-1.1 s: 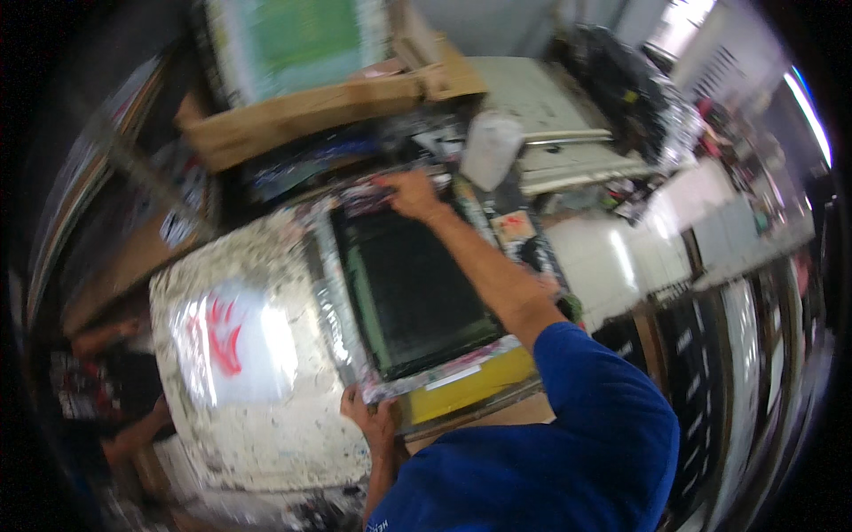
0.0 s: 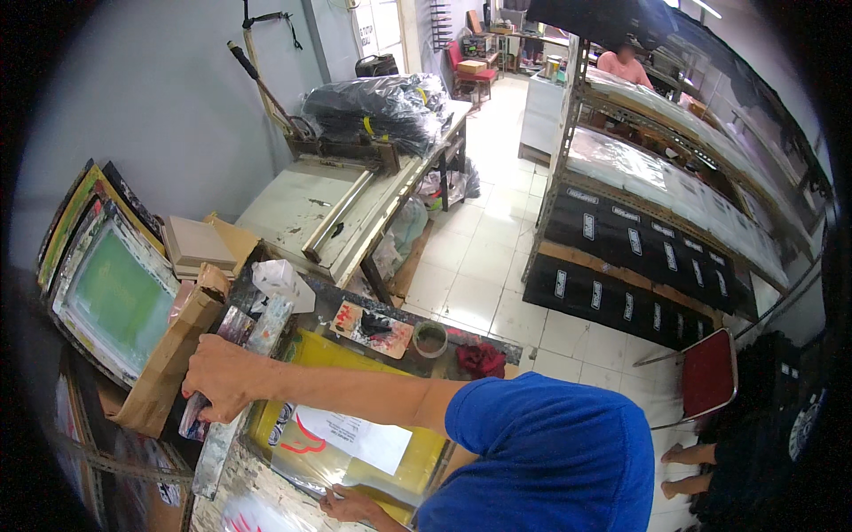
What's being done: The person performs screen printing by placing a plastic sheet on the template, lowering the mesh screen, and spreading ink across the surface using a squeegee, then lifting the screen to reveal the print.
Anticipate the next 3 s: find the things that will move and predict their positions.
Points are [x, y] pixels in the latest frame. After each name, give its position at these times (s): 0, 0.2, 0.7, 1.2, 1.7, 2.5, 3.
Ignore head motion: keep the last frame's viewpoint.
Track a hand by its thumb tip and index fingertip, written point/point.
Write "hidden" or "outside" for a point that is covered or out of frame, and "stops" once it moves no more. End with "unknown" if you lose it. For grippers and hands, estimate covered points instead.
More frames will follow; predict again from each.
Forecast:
mesh screen frame: [244, 395] [233, 401] [216, 414] [213, 412] [212, 407] stops
ink-stained squeegee: [214, 372] [207, 374] [190, 391] [193, 376] [191, 367] [190, 373] [188, 379]
clear plastic sheet with red print: [333, 446] [329, 449] [314, 445] outside outside hidden hidden
clear plastic sheet with red print: [262, 519] [262, 519] [262, 519] [268, 531] outside [337, 484] [329, 441]
left hand: [333, 487]/[324, 493] [329, 487]/[325, 493] [319, 505]/[323, 506] outside outside [357, 469]/[332, 466] [352, 431]/[325, 422]
right hand: [211, 421]/[193, 396] [207, 419]/[189, 396] [198, 393]/[182, 369] [197, 375]/[178, 358] [195, 368]/[179, 349] [194, 372]/[180, 351] [192, 378]/[178, 357]

